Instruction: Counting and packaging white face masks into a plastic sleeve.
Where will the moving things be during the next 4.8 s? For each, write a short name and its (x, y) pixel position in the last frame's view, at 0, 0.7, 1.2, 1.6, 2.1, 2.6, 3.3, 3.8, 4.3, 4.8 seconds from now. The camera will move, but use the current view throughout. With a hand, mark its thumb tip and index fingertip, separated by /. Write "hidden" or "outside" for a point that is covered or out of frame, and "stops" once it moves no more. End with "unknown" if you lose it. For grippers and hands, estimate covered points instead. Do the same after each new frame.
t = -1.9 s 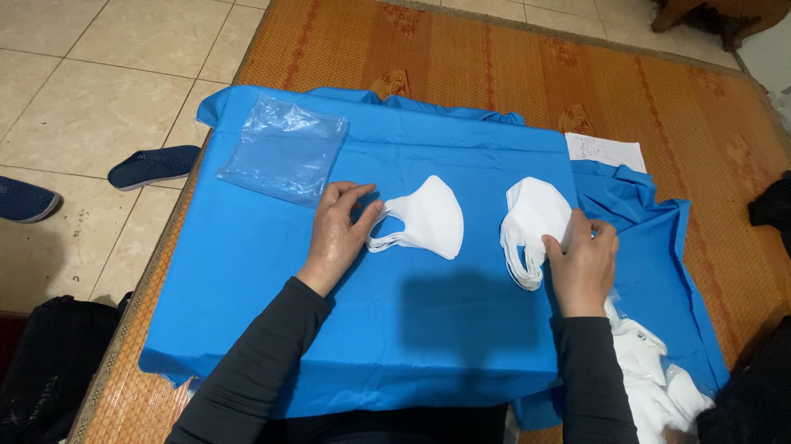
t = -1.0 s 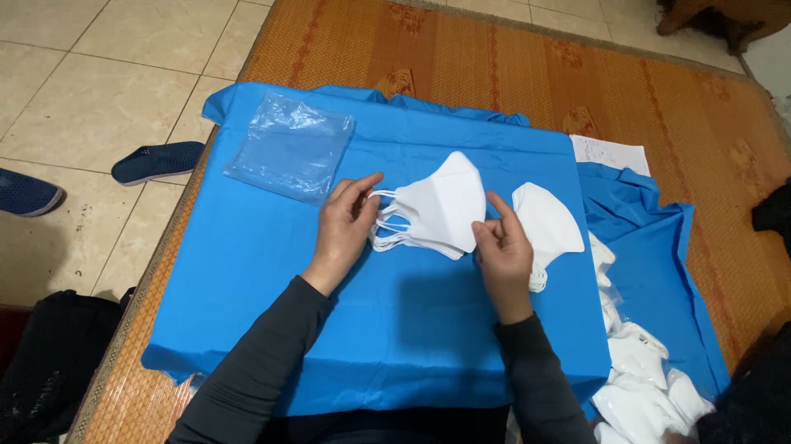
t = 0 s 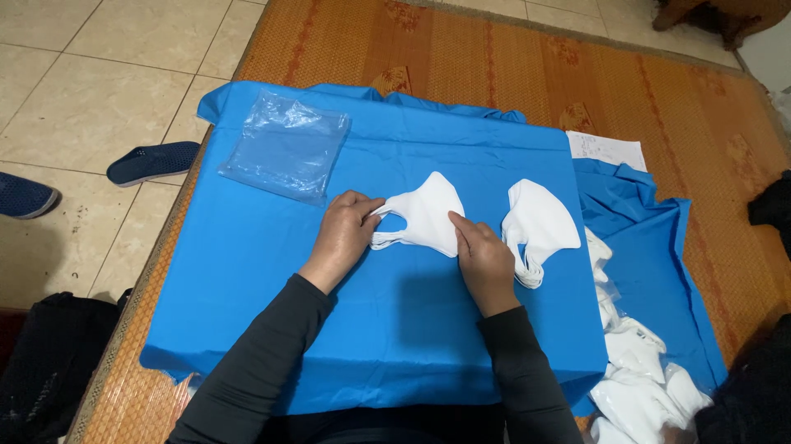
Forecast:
white face mask: (543, 220) (543, 220) (543, 220) (541, 212) (539, 211) (443, 203) (432, 215) stops
left hand: (377, 220)/(385, 201) (389, 203)/(375, 192) (388, 199)/(374, 191) (387, 199)/(373, 190) (392, 206)/(377, 187) (393, 213)/(390, 176) (381, 223)/(387, 202) (388, 221)/(382, 199) (386, 202)/(378, 195) (384, 200)/(377, 195)
right hand: (462, 230)/(452, 212) (511, 218)/(514, 197) (545, 233)/(584, 211) (545, 233)/(578, 213) (574, 220)/(582, 215) (476, 227)/(489, 191) (457, 230)/(451, 214) (461, 228)/(457, 211) (539, 228)/(570, 202) (534, 229)/(574, 212)

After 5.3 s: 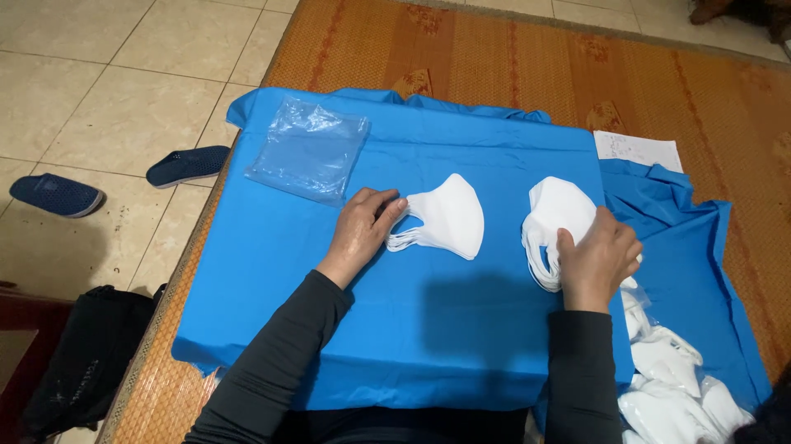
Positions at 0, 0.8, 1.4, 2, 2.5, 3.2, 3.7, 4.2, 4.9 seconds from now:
white face mask: (562, 211) (489, 206) (451, 212) (451, 217) (452, 216) (452, 216) (452, 216) hidden hidden
white face mask: hidden (565, 218) (565, 218) (565, 218) (565, 218) (565, 218) (567, 214) (482, 201) (456, 195)
left hand: (404, 202)/(396, 196) (422, 240)/(424, 189) (400, 215)/(405, 194) (394, 224)/(406, 206) (407, 216)/(399, 200) (405, 203)/(396, 196) (405, 204)/(393, 193) (422, 230)/(419, 180) (414, 219)/(405, 171)
right hand: (560, 234)/(600, 211) (517, 233)/(525, 206) (478, 229)/(486, 204) (478, 230)/(474, 214) (498, 226)/(498, 212) (568, 237)/(597, 215) (591, 232)/(604, 213) (525, 225)/(536, 189) (492, 222)/(509, 185)

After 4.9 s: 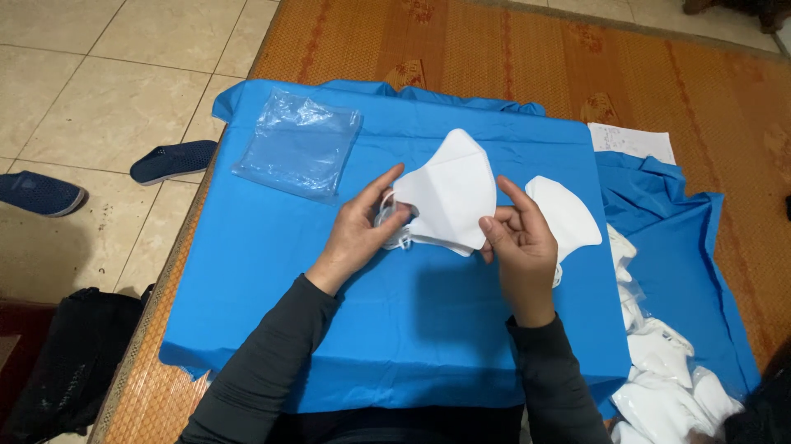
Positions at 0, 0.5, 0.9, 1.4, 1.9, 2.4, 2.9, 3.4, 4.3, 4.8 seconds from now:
white face mask: (451, 192) (446, 207) (446, 209) (446, 210) (447, 210) (447, 210) (447, 210) (447, 210) hidden hidden
white face mask: (565, 215) (565, 215) (565, 215) (565, 215) (565, 215) (565, 215) (561, 211) (561, 210) (447, 203) (445, 209)
left hand: (407, 216)/(398, 166) (395, 210)/(397, 185) (388, 218)/(400, 198) (391, 219)/(396, 198) (401, 206)/(391, 192) (402, 202)/(390, 190) (402, 204)/(388, 187) (405, 206)/(393, 181) (396, 207)/(399, 185) (390, 217)/(401, 198)
right hand: (487, 219)/(505, 181) (476, 224)/(481, 198) (474, 226)/(464, 208) (476, 226)/(465, 208) (533, 216)/(540, 194) (564, 230)/(595, 209) (564, 231)/(597, 210) (592, 217)/(597, 205) (479, 220)/(480, 194) (476, 224)/(464, 206)

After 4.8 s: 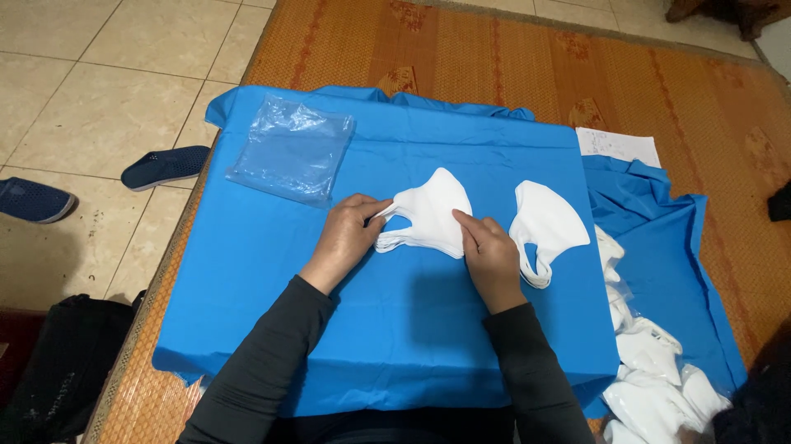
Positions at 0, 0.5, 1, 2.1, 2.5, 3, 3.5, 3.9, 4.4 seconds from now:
white face mask: (550, 220) (550, 220) (550, 220) (544, 214) (552, 208) (454, 199) (439, 205) (438, 212) (437, 212)
left hand: (382, 221)/(393, 202) (390, 221)/(387, 199) (394, 208)/(380, 193) (395, 204)/(381, 182) (395, 208)/(386, 182) (405, 221)/(393, 172) (389, 214)/(390, 191) (383, 222)/(392, 200) (385, 221)/(388, 199)
right hand: (467, 227)/(455, 209) (469, 226)/(458, 206) (557, 229)/(577, 200) (559, 234)/(577, 202) (591, 216)/(598, 206) (494, 224)/(506, 189) (470, 220)/(469, 196) (467, 226)/(455, 208) (470, 225)/(460, 208)

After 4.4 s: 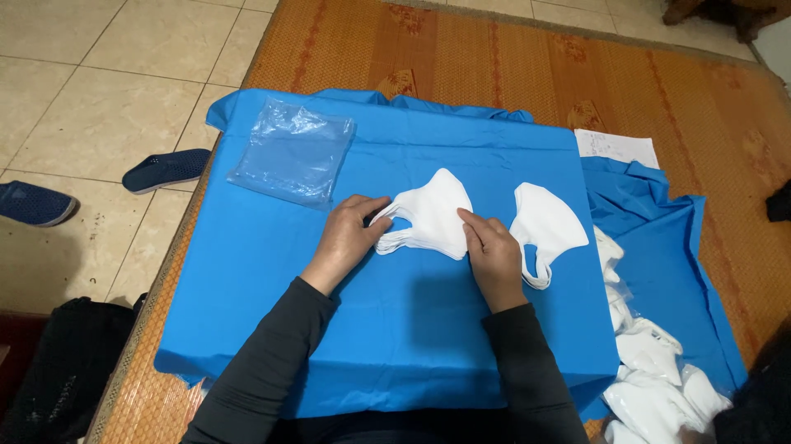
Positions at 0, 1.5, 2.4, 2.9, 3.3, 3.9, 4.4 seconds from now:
white face mask: (549, 221) (544, 217) (469, 198) (437, 208) stops
left hand: (385, 223)/(388, 201) (393, 210)/(383, 195) (407, 235)/(403, 182) (389, 212)/(391, 190) (391, 221)/(392, 197) (386, 219)/(391, 200) (386, 198)/(385, 192)
right hand: (470, 226)/(460, 209) (563, 237)/(579, 210) (506, 224)/(515, 192) (469, 226)/(470, 203) (465, 229)/(457, 212) (470, 230)/(459, 214) (552, 229)/(566, 203)

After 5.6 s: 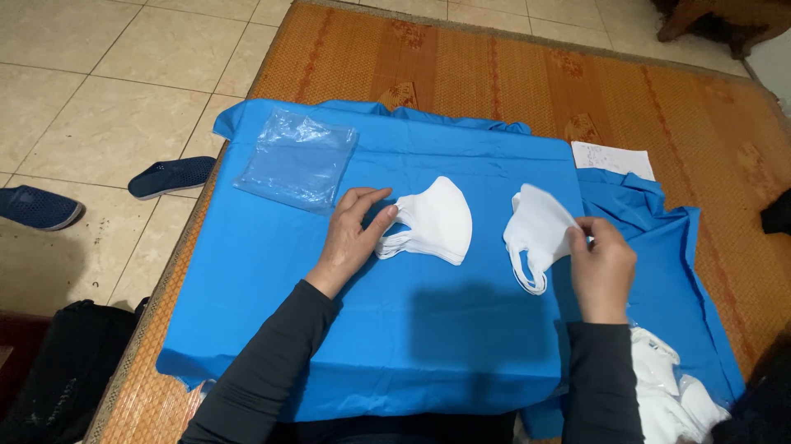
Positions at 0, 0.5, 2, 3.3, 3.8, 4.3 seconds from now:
white face mask: (541, 222) (455, 205) (440, 219) (440, 219) hidden hidden
white face mask: hidden (550, 224) (550, 224) (541, 225) (444, 206) (441, 211)
left hand: (396, 209)/(390, 191) (412, 232)/(403, 185) (396, 225)/(391, 202) (401, 213)/(394, 190) (409, 229)/(401, 185) (396, 216)/(395, 198)
right hand: (575, 231)/(576, 226) (491, 228)/(498, 199) (482, 233)/(477, 215) (575, 231)/(576, 221) (484, 226)/(491, 190) (473, 227)/(475, 202)

